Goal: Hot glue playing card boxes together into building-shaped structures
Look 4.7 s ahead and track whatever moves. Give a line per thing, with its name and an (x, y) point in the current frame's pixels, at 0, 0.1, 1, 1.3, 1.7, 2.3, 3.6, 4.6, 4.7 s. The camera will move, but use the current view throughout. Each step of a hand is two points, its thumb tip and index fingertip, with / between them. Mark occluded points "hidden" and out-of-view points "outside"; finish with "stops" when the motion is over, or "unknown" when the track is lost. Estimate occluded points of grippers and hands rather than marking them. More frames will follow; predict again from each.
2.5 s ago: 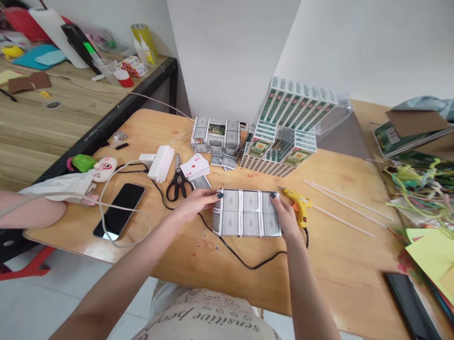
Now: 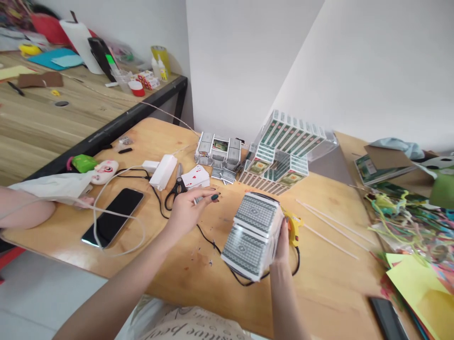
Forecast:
grey playing-card box structure: (247, 231) (247, 231) (252, 224) (245, 231) (245, 234) (246, 235) (237, 226) (241, 214) (241, 213)
yellow hot glue gun: (294, 227) (294, 227) (294, 227) (294, 227) (294, 227) (294, 227) hidden (292, 217) (292, 217)
left hand: (214, 196)/(218, 197) (218, 201)/(222, 199) (224, 222)/(222, 194) (220, 216)/(220, 191) (221, 205)/(223, 198) (219, 216)/(222, 203) (216, 224)/(220, 220) (218, 222)/(223, 219) (218, 222)/(224, 218)

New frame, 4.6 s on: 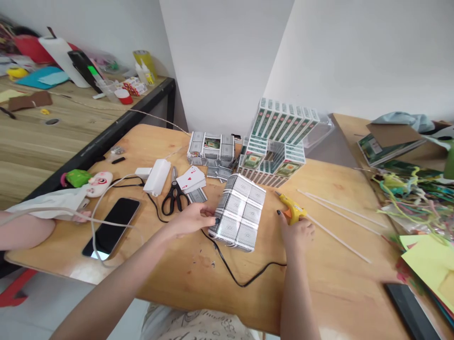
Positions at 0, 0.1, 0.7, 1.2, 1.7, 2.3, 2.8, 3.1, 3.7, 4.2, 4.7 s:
grey playing-card box structure: (238, 212) (238, 211) (238, 203) (234, 195) (236, 197) (236, 198) (237, 199) stops
yellow hot glue gun: (293, 209) (293, 209) (295, 217) (253, 223) (249, 225) (248, 225) (248, 223) (250, 222) (264, 217) (253, 211) (253, 209)
left hand: (215, 223)/(221, 218) (215, 223)/(222, 218) (215, 221)/(220, 214) (214, 220)/(215, 210) (215, 221)/(217, 212) (215, 223)/(218, 213) stops
right hand: (281, 214)/(300, 218) (282, 212)/(301, 217) (283, 226)/(300, 225) (260, 233)/(265, 226) (262, 235)/(260, 228) (263, 233)/(259, 228) (265, 230)/(260, 228) (266, 230)/(261, 227) (269, 226)/(275, 220) (262, 220)/(266, 213) (265, 217)/(265, 212)

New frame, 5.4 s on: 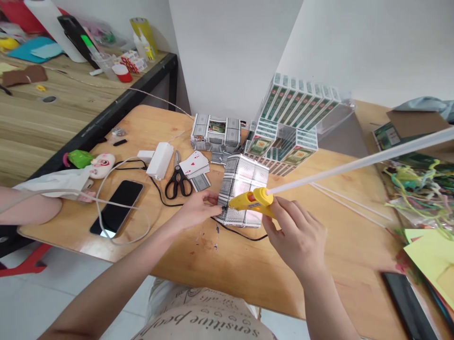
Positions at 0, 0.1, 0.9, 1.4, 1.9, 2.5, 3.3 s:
yellow hot glue gun: (255, 201) (255, 202) (259, 208) (299, 200) (293, 205) (294, 209) (294, 209)
left hand: (221, 212)/(223, 202) (221, 212)/(223, 202) (223, 211)/(224, 203) (223, 208)/(223, 202) (223, 207)/(221, 201) (231, 211)/(224, 201) (235, 212)/(226, 204)
right hand: (272, 209)/(267, 206) (273, 210)/(268, 207) (271, 216)/(272, 213) (289, 213)/(305, 209) (283, 209)/(303, 209) (249, 208)/(252, 208) (243, 209)/(254, 201)

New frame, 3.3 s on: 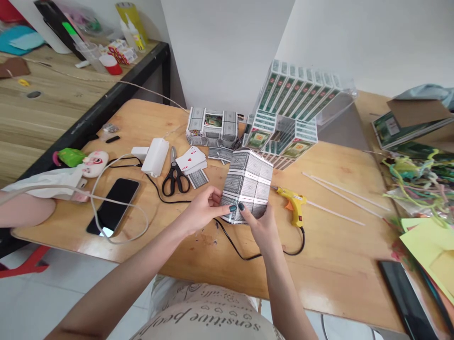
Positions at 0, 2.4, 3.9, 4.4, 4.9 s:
grey playing-card box structure: (247, 187) (247, 185) (246, 178) (243, 171) (241, 177)
left hand: (234, 208)/(224, 200) (233, 210)/(224, 200) (231, 206)/(225, 195) (224, 199)/(218, 184) (224, 205)/(217, 192)
right hand: (241, 205)/(253, 196) (241, 210)/(262, 192) (241, 202)/(260, 188) (235, 197)/(254, 186) (235, 201)/(254, 185)

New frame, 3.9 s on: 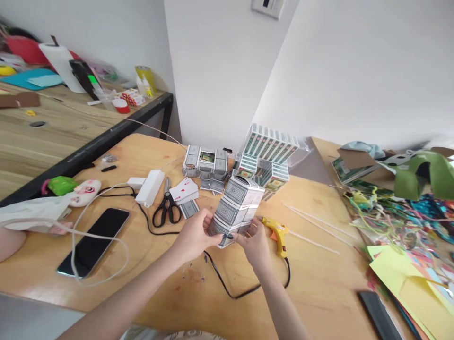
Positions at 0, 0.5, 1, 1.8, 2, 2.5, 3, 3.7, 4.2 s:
grey playing-card box structure: (236, 210) (234, 203) (231, 208) (237, 209) (241, 211) (244, 214) (232, 209) stops
left hand: (222, 236)/(217, 226) (217, 229)/(212, 215) (216, 235)/(210, 223) (224, 235)/(216, 222) (227, 239)/(218, 225) (221, 244)/(216, 226) (221, 235)/(213, 222) (221, 235)/(215, 224) (221, 235)/(216, 225)
right hand: (232, 232)/(248, 219) (226, 227)/(243, 217) (226, 231)/(243, 216) (231, 231)/(246, 220) (234, 234)/(250, 222) (231, 238)/(250, 228) (230, 231)/(245, 214) stops

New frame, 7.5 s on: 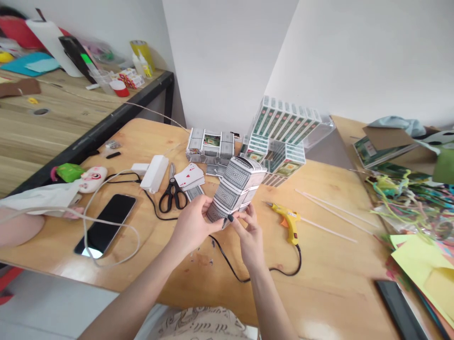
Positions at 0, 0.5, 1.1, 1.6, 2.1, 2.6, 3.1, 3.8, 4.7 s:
right hand: (233, 219)/(232, 218) (231, 218)/(231, 218) (232, 218)/(230, 218) (233, 219)/(231, 217) (239, 218)/(232, 216) (240, 217)/(232, 218) (238, 222)/(232, 219) (240, 215)/(234, 216) (243, 215)/(235, 216)

